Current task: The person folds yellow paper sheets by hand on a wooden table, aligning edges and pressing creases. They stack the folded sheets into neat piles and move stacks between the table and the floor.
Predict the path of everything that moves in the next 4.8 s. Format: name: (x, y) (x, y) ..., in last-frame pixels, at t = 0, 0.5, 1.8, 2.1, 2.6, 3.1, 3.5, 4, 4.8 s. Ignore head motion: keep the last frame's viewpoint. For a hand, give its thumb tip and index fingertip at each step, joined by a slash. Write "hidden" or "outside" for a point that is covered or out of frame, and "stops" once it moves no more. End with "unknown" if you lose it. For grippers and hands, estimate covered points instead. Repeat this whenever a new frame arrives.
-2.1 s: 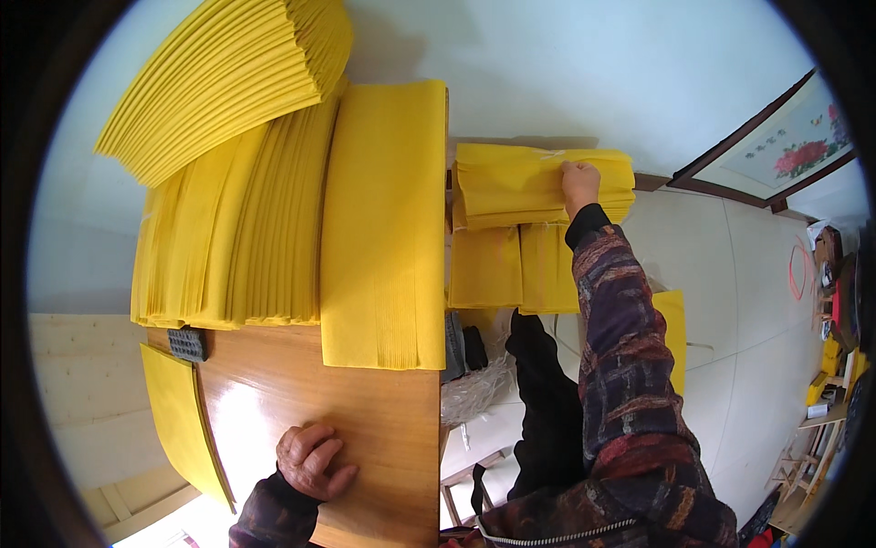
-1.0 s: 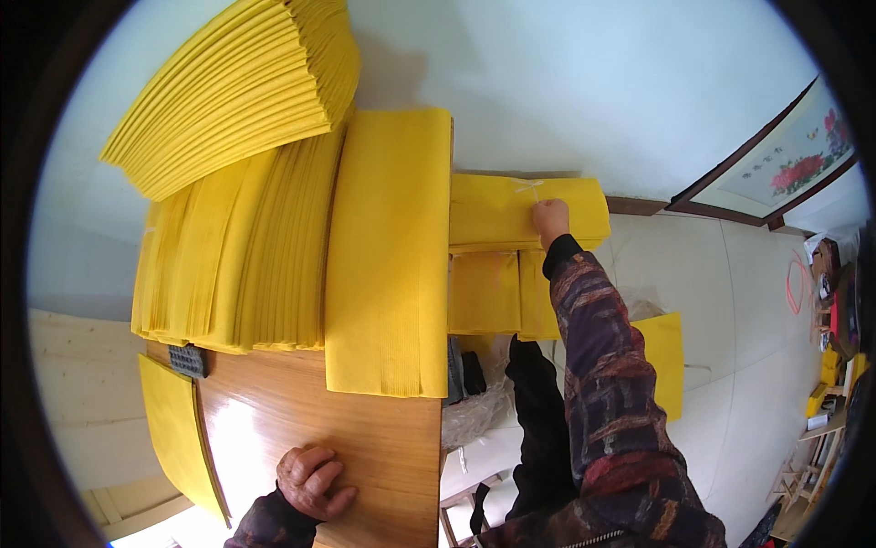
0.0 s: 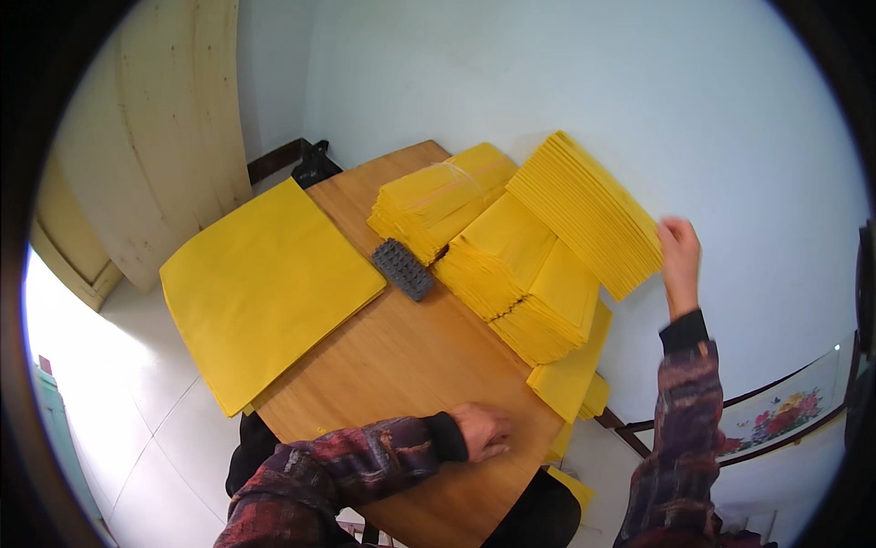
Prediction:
tied bundle of folded yellow paper: (438, 200) (446, 210) (406, 157) (603, 228) (668, 464) (586, 438) (565, 411) (557, 415) (565, 414)
left hand: (505, 447)/(503, 435) (518, 448)/(519, 439) (513, 445)/(519, 436) (506, 439)/(509, 433) (482, 424)/(487, 419) (469, 428)/(477, 420) (462, 430)/(473, 418) (458, 427)/(469, 418) (453, 427)/(465, 416)
right hand: (658, 231)/(657, 230) (479, 186)/(485, 187) (465, 93)/(474, 99) (648, 117)/(658, 127) (711, 438)/(707, 443) (599, 432)/(598, 433) (568, 406)/(565, 408) (551, 404)/(549, 405) (552, 406)/(548, 409)

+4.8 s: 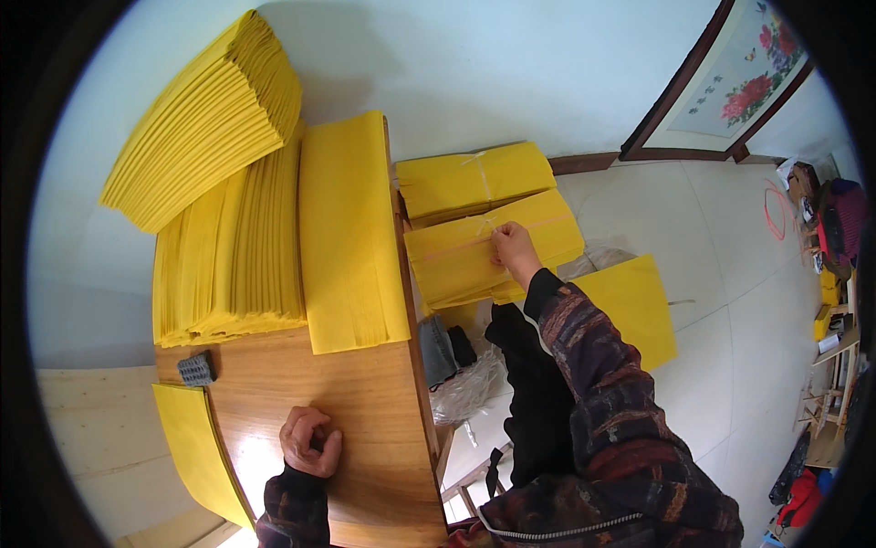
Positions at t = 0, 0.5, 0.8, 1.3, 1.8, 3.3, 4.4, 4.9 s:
left hand: (334, 432)/(324, 422) (338, 438)/(326, 427) (341, 444)/(328, 432) (339, 442)/(327, 431) (335, 444)/(324, 430) (349, 425)/(338, 415) (291, 485)/(282, 481) (292, 484)/(280, 477)
right hand: (494, 233)/(495, 240) (488, 200)/(494, 196) (491, 180)/(496, 177) (495, 186)/(500, 189) (492, 187)/(497, 189) (576, 230)/(583, 231) (396, 445)/(390, 436) (340, 157)/(340, 174)

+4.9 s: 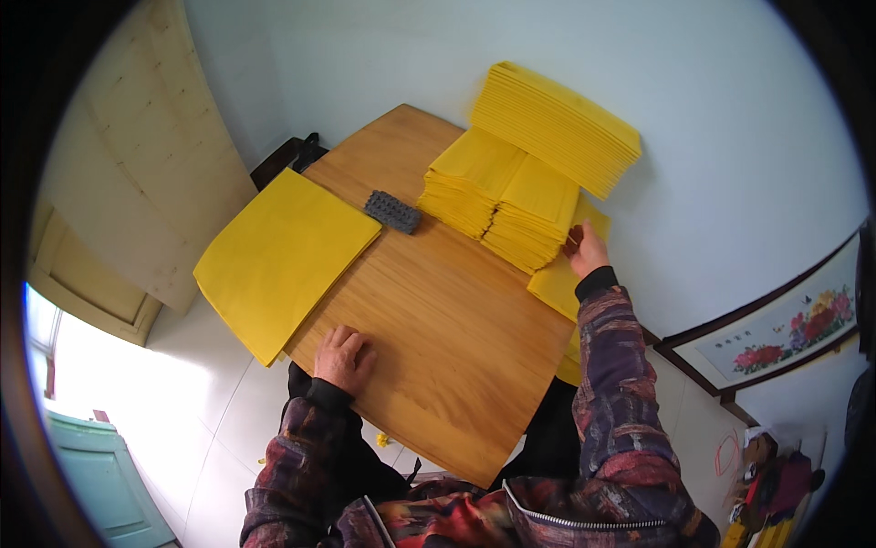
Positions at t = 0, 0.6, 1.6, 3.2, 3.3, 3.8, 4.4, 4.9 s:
large pile of folded yellow paper: (524, 167) (523, 172) (522, 170) (514, 163) (514, 165) (512, 162) (507, 162) (505, 157)
left hand: (370, 355)/(366, 341) (411, 186)/(409, 178) (426, 194)/(431, 197) (428, 151)/(436, 157) (429, 149)/(439, 155) (411, 147)/(422, 151) (388, 151)/(402, 147) (423, 202)/(408, 195)
right hand: (585, 222)/(572, 227) (582, 211)/(561, 210) (581, 205)/(559, 207) (565, 187)/(546, 199) (564, 187)/(544, 198) (563, 184)/(544, 193) (556, 186)/(537, 194) (577, 352)/(576, 342)

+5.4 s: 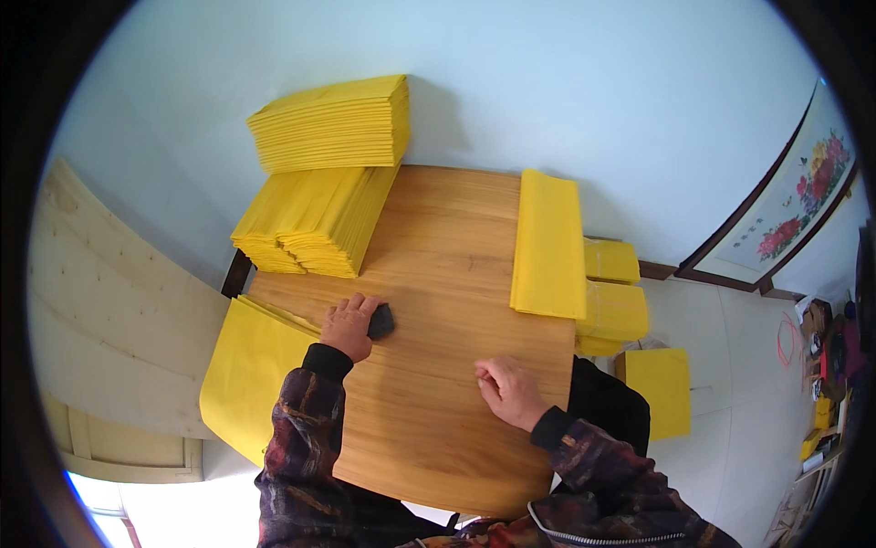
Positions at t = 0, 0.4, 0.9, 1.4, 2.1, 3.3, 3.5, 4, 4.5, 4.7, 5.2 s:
dark gray textured block: (375, 322) (372, 327) (372, 327) (372, 327) (372, 327) (372, 327) (368, 321) (417, 281) stops
stack of flat yellow paper sheets: (257, 373) (257, 373) (257, 373) (257, 373) (257, 373) (282, 374) (282, 378) (282, 381) (299, 371) (293, 369) (292, 366)
left hand: (361, 332)/(375, 304) (403, 380)/(392, 355) (382, 429)/(373, 426) (388, 422)/(377, 417) (409, 465)/(399, 427) (237, 445)/(251, 431) (239, 438)/(251, 426) (256, 440)/(248, 426) (279, 428)/(269, 415) (265, 429)/(264, 421) (264, 430)/(262, 417)
right hand: (483, 380)/(481, 368) (481, 378)/(478, 369) (483, 367)/(480, 359) (565, 473)/(565, 469) outside (431, 399)/(426, 375) (385, 335)/(380, 303) (350, 331)/(345, 302) (361, 325)/(362, 295) (354, 324)/(355, 294) (489, 402)/(493, 386)

